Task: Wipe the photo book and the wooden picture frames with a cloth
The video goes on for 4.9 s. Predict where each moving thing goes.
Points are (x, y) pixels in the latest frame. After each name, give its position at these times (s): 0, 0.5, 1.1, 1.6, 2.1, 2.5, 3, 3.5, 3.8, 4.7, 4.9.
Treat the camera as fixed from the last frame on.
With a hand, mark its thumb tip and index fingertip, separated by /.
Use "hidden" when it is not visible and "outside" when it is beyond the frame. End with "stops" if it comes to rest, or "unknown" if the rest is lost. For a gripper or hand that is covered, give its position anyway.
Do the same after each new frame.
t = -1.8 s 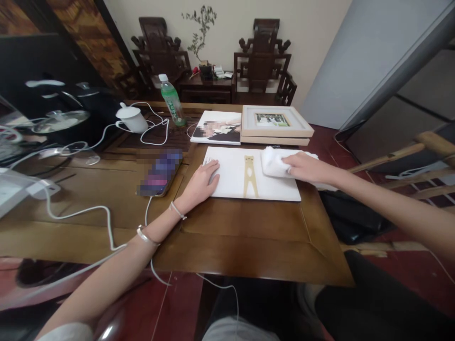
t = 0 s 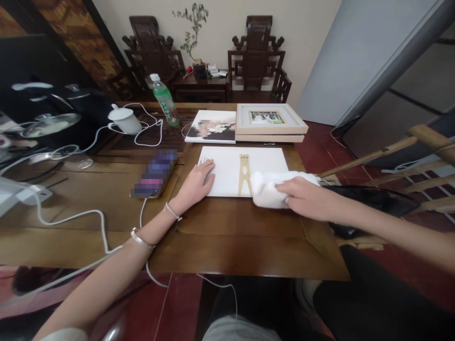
white cloth: (280, 189) (258, 153) (256, 196) (247, 154) (248, 156) (249, 194) (235, 148) (239, 172) (240, 183) (230, 185) (237, 179)
left hand: (213, 174)/(218, 167) (213, 174)/(218, 167) (214, 174)/(218, 166) (214, 174)/(219, 166) (214, 175)/(219, 166) (213, 173)/(218, 164) (211, 172)/(216, 162) (212, 172)/(218, 162) (211, 172)/(217, 162) (195, 154)/(207, 151) (209, 162)/(214, 160)
right hand: (289, 202)/(289, 203) (253, 152)/(248, 152) (253, 223)/(239, 230) (243, 150)/(237, 157) (237, 166)/(232, 171) (241, 219)/(231, 223) (228, 151)/(224, 155) (231, 191)/(224, 196) (232, 203)/(227, 209) (230, 205)/(229, 213) (240, 189)/(239, 195)

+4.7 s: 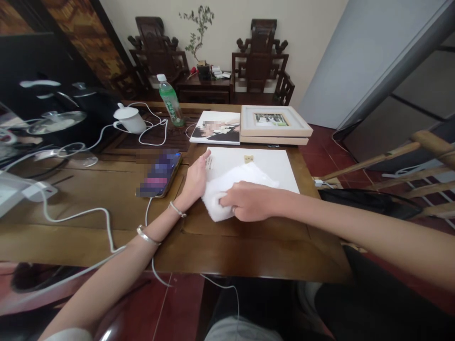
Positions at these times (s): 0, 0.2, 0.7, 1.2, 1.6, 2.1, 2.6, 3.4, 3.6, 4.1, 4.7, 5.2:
white cloth: (235, 187) (242, 180) (233, 149) (236, 151) (289, 155) (297, 194) (274, 154) (291, 198) (281, 179) (275, 150) (289, 200) (270, 157)
left hand: (200, 155)/(212, 152) (214, 163)/(218, 161) (219, 174)/(221, 165) stops
right hand: (234, 206)/(234, 214) (245, 191)/(244, 197) (221, 148)/(216, 151) (230, 147)/(225, 151) (288, 159)/(288, 158) (305, 215)/(306, 218) (273, 156)/(273, 155) (295, 217)/(294, 222) (287, 189)/(288, 190) (270, 151)/(268, 151) (298, 213)/(298, 217) (265, 153)/(261, 151)

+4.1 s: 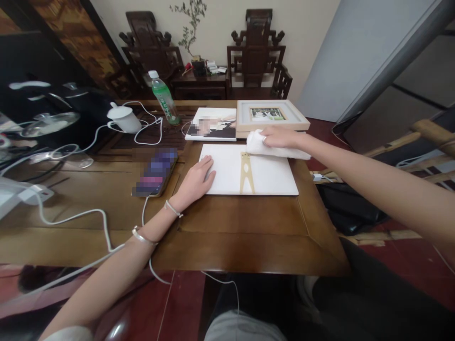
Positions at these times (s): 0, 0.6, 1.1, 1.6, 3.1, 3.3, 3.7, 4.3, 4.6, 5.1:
white cloth: (272, 145) (286, 195) (267, 152) (246, 154) (244, 179) (248, 185) (252, 152) (233, 179) (249, 152) (211, 146)
left hand: (214, 172)/(217, 163) (215, 172)/(217, 163) (215, 172)/(218, 163) (215, 172)/(218, 163) (211, 171)/(218, 160) (211, 171)/(218, 161) (211, 170)/(217, 161) (198, 152)/(209, 149) (213, 168)/(219, 164) (214, 172)/(219, 165)
right hand: (267, 146)/(265, 146) (295, 208)/(295, 212) (261, 149)/(257, 147) (238, 153)/(234, 159) (232, 200)/(225, 204) (237, 206)/(232, 213) (235, 162)/(224, 159) (239, 198)/(234, 208) (244, 163)/(237, 168) (205, 153)/(197, 155)

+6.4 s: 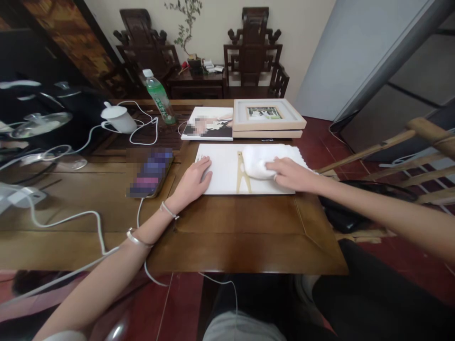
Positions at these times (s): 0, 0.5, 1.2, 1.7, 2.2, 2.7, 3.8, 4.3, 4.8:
white cloth: (270, 161) (270, 158) (253, 148) (244, 184) (238, 150) (229, 183) (252, 147) (283, 187) (272, 149)
left hand: (211, 172)/(215, 163) (211, 172)/(216, 163) (212, 172)/(215, 163) (210, 172)/(215, 160) (205, 161)/(210, 154) (191, 152)/(204, 148) (212, 171)/(216, 162) stops
right hand: (279, 177)/(269, 181) (271, 184)/(250, 176) (246, 166)/(228, 158) (243, 211)/(221, 208) (229, 168)/(213, 160) (231, 204)/(217, 215) (248, 146)/(238, 151) (298, 206)/(283, 214) (276, 156)/(266, 160)

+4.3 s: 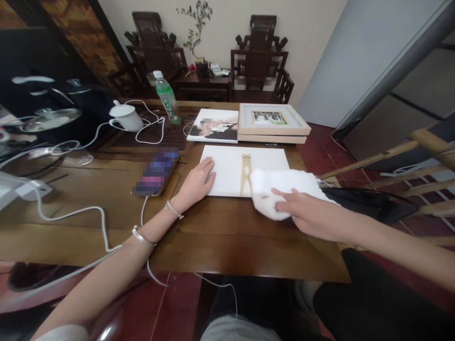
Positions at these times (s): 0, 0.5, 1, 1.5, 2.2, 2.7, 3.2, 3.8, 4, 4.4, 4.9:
white cloth: (286, 191) (276, 153) (254, 174) (244, 155) (286, 167) (283, 162) (246, 163) (279, 72) (312, 65) (309, 101) (307, 134)
large dark wedding photo panel with white back: (246, 171) (246, 171) (246, 171) (246, 171) (246, 171) (247, 168) (246, 169) (289, 138) (293, 135) (282, 156) (273, 178)
left hand: (214, 173)/(218, 164) (214, 173)/(218, 163) (214, 173)/(219, 163) (214, 171)/(218, 163) (212, 169)/(210, 161) (175, 149)/(188, 149) (171, 148)/(196, 150) (217, 167)/(227, 171) (223, 178)/(233, 174) (204, 174)/(231, 168) (232, 204)/(232, 188)
right hand: (300, 211)/(285, 218) (279, 160)/(269, 164) (252, 196)/(234, 195) (238, 175)/(221, 170) (290, 190)/(267, 190) (288, 185)/(270, 180) (239, 188)/(228, 188) (269, 119)/(278, 105) (287, 107)/(291, 95) (301, 130)/(286, 129) (297, 150)/(279, 151)

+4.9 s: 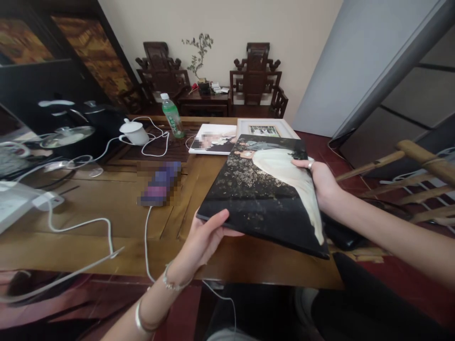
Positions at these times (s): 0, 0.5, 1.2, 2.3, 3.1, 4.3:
white cloth: (296, 149) (296, 169) (268, 192) stops
large dark wedding photo panel with white back: (267, 188) (222, 197) (198, 197) (192, 188) (198, 151) (212, 155)
small white couple photo panel: (214, 139) (214, 139) (214, 139) (204, 129) (201, 126) (211, 138)
left hand: (230, 212)/(231, 198) (186, 234)/(178, 234) (170, 230)/(163, 227) (163, 215)/(156, 210) (182, 165)/(179, 159) (212, 154)/(210, 150)
right hand: (289, 161)/(274, 162) (293, 159)/(297, 155) (246, 161)/(251, 168) (228, 133)/(220, 130) (234, 128)/(223, 126) (229, 151)/(225, 151)

